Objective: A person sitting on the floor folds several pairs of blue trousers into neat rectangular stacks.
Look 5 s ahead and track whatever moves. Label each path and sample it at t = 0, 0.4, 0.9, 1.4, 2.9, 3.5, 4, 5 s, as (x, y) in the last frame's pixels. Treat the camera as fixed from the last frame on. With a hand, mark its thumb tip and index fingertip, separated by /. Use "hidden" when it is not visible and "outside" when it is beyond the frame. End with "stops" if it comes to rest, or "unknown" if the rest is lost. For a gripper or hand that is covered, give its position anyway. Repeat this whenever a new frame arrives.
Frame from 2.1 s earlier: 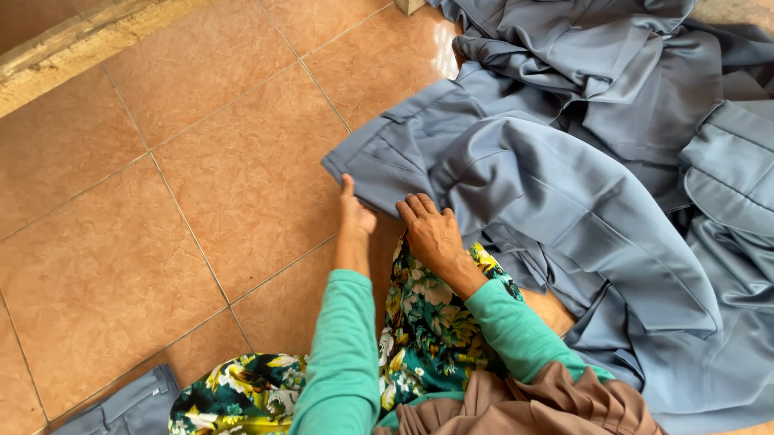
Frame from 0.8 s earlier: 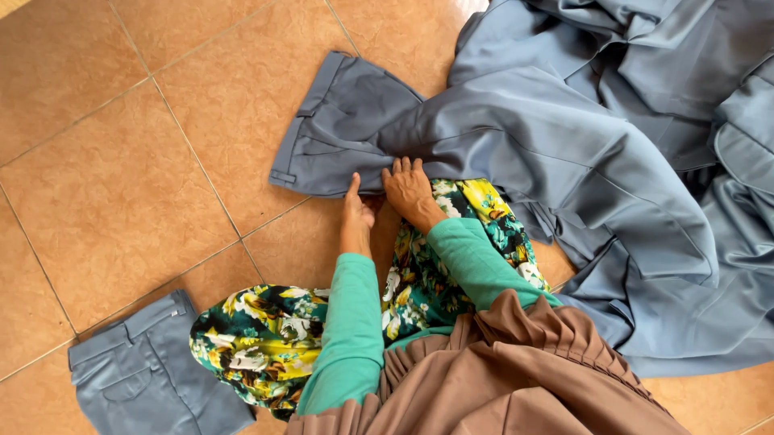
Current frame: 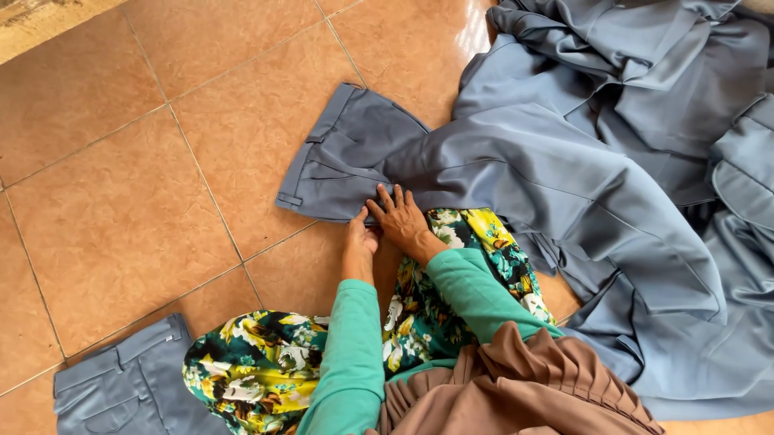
blue trousers: (520, 169) (492, 173) (364, 202) (313, 218) (231, 240) (228, 241) (215, 241) (170, 238)
left hand: (365, 203)/(372, 205) (347, 209)/(346, 212) (263, 256)/(269, 265) (182, 291)/(195, 298) (72, 331)/(125, 328) (146, 307)/(173, 313) (139, 300)/(160, 310) (97, 253)/(123, 246)
right hand: (384, 222)/(369, 201) (369, 229)/(350, 210) (290, 275)/(267, 257) (319, 254)/(296, 248) (303, 250)/(310, 249) (285, 291)/(298, 272) (331, 254)/(339, 255) (344, 186)/(346, 187)

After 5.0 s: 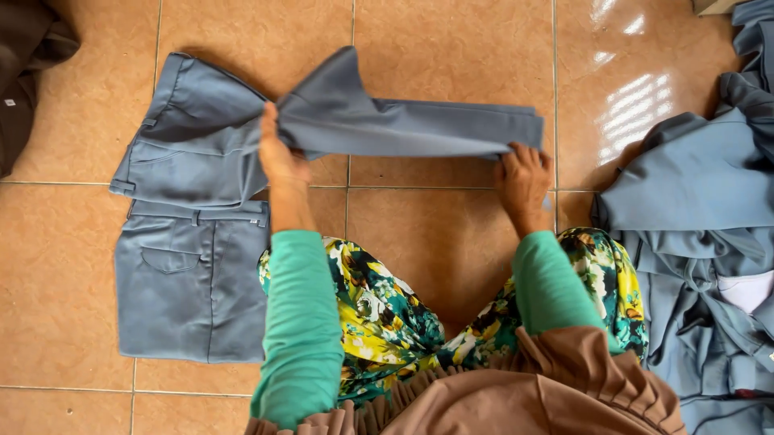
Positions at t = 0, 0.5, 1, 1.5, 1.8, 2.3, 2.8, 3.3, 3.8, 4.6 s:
blue trousers: (327, 121) (336, 163) (326, 160) (339, 167) (337, 158) (347, 160) (327, 162) (406, 175) (388, 158) (362, 156)
left hand: (269, 100)/(280, 105) (270, 189)/(254, 212) (359, 124)/(368, 110) (353, 102)/(349, 102) (349, 96)/(346, 96) (359, 106)/(353, 83) (377, 173)/(379, 156) (505, 191)/(503, 171) (492, 161)/(496, 151) (372, 182)/(361, 165)
right hand: (500, 161)/(501, 163) (493, 225)/(475, 201) (514, 141)/(508, 123) (516, 139)/(517, 124) (517, 131)/(523, 124) (517, 141)/(542, 120) (506, 191)/(519, 184) (661, 171)/(661, 143) (487, 153)/(505, 122) (509, 173)/(524, 166)

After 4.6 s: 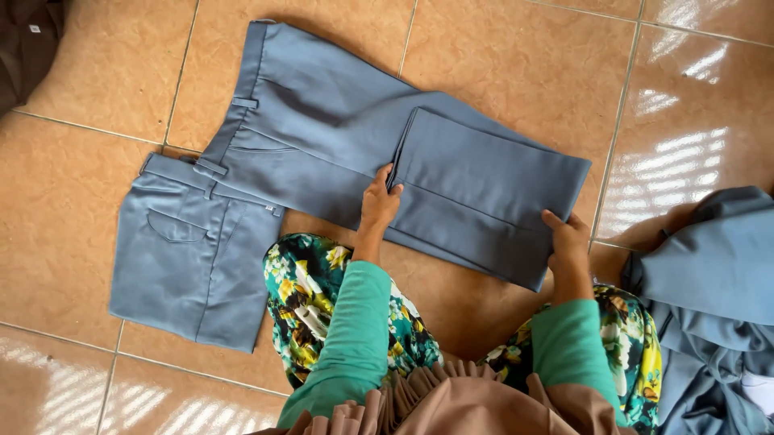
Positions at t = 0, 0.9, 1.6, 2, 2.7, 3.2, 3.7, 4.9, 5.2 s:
blue trousers: (393, 157) (496, 188) (458, 195) (480, 196) (481, 198) (480, 197) (482, 193) (471, 200) (473, 198)
left hand: (398, 187)/(389, 166) (479, 255)/(490, 220) (481, 304)/(482, 295) (508, 313)/(512, 310) (394, 223)/(391, 197) (440, 214)/(431, 189) (428, 211)/(424, 185) (406, 201)/(393, 180) (404, 211)/(369, 193)
right hand: (544, 208)/(562, 203) (647, 219)/(687, 178) (475, 209)/(484, 191) (518, 225)/(527, 207) (520, 224)/(528, 205) (459, 233)/(472, 209) (448, 206)/(464, 178) (508, 240)/(535, 211) (477, 298)/(512, 243)

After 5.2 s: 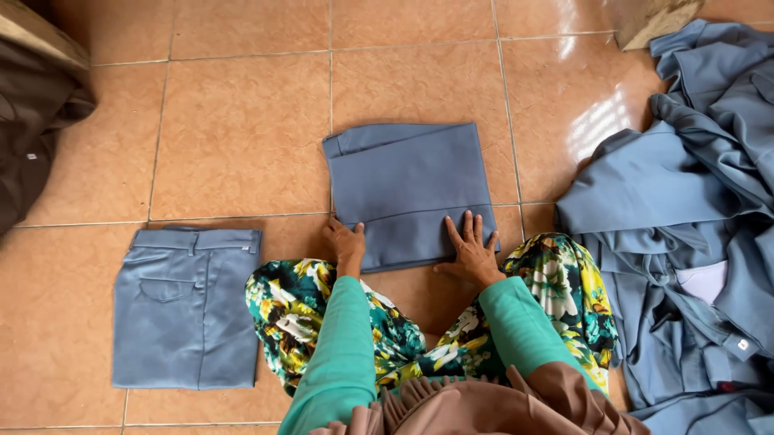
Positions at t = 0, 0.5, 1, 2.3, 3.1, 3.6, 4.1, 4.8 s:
blue trousers: (409, 193) (408, 194) (343, 217) (409, 189) (412, 193) (413, 187) (410, 184) (410, 180)
left hand: (360, 224)/(327, 217) (371, 201)/(353, 205) (332, 200)/(317, 201) (352, 235)/(329, 225) (334, 177)/(332, 176) (335, 174)/(334, 175) (331, 169)/(330, 170) (452, 247)/(453, 264)
right hand: (432, 271)/(447, 217) (439, 272)/(446, 217) (417, 263)/(412, 243) (479, 230)/(487, 209) (473, 151)/(481, 150) (479, 145)/(485, 147) (473, 171)/(482, 171) (475, 229)/(484, 222)

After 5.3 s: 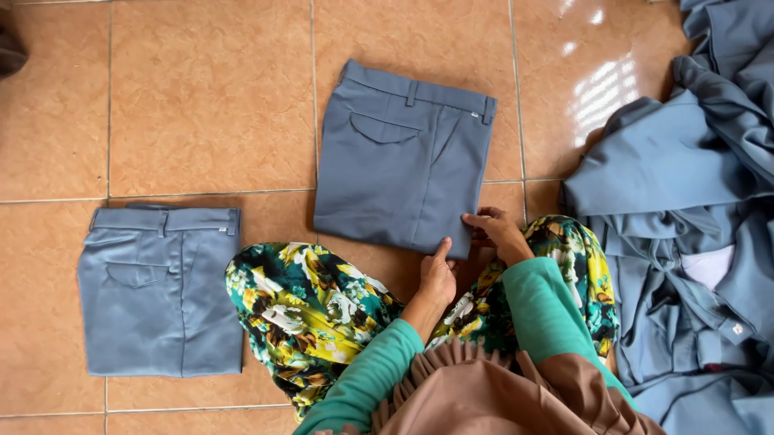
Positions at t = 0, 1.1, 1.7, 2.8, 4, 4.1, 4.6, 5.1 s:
blue trousers: (405, 161) (174, 196) (166, 303) (152, 312) stops
left hand: (453, 232)/(443, 243) (169, 307)/(166, 295) (225, 383)/(218, 377) (203, 258)/(168, 257) (413, 176)/(391, 154) (436, 177)/(415, 153) (597, 220)/(594, 186) (720, 325)/(730, 292)
right hand: (461, 216)/(472, 216) (232, 74)/(239, 50) (222, 250)/(232, 231) (217, 256)/(201, 223) (425, 184)/(439, 153) (448, 184)/(463, 155) (615, 220)/(647, 204) outside

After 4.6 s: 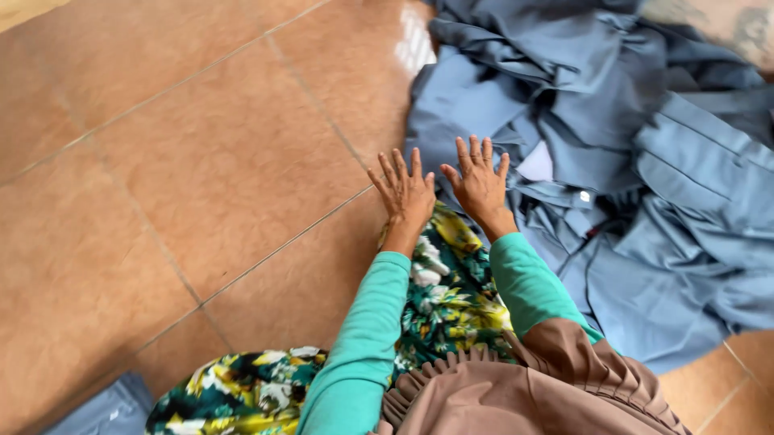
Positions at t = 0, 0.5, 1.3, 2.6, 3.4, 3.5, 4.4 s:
blue trousers: (701, 199) (701, 199) (611, 204) (527, 201) (455, 194) (430, 196) (252, 240)
left hand: (431, 176)/(413, 151) (562, 197)/(554, 169) (447, 128)/(432, 111) (301, 193)/(288, 188) (290, 197)/(285, 205) (262, 205)/(257, 214) (182, 333)/(126, 343)
right hand: (442, 168)/(458, 141) (624, 189)/(673, 154) (479, 200)/(477, 179) (365, 161)/(352, 150) (328, 238)/(319, 230) (325, 239)/(318, 234) (267, 285)/(272, 280)

